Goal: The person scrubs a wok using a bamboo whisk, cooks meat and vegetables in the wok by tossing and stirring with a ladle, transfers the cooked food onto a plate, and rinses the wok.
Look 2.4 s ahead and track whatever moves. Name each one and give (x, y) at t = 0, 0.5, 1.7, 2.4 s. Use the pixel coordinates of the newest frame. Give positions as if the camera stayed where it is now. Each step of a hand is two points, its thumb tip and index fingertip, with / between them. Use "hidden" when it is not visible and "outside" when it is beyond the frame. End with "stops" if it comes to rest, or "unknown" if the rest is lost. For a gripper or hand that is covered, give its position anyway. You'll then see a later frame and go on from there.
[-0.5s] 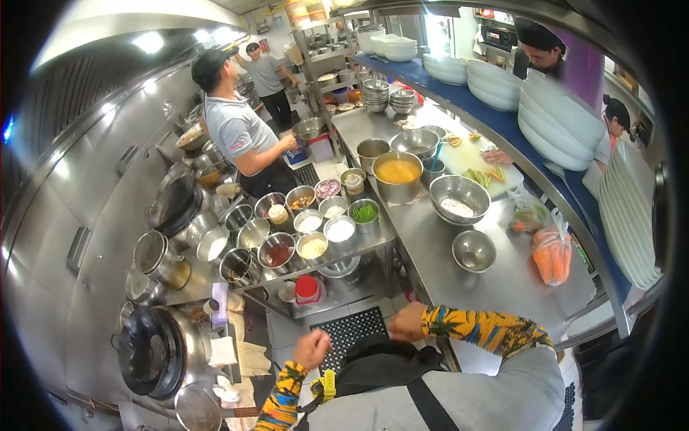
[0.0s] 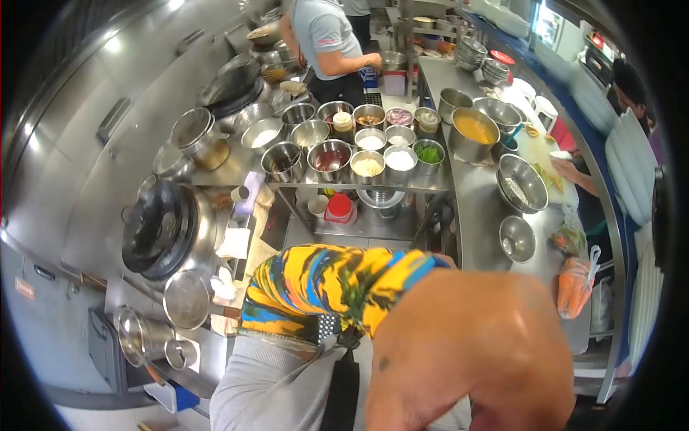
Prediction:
left hand: outside/(501, 404) (507, 411)/(521, 384) outside (488, 258)/(496, 253)
right hand: (411, 274)/(414, 273) (452, 283)/(453, 283) (424, 295)/(426, 293) (420, 292)/(423, 290)

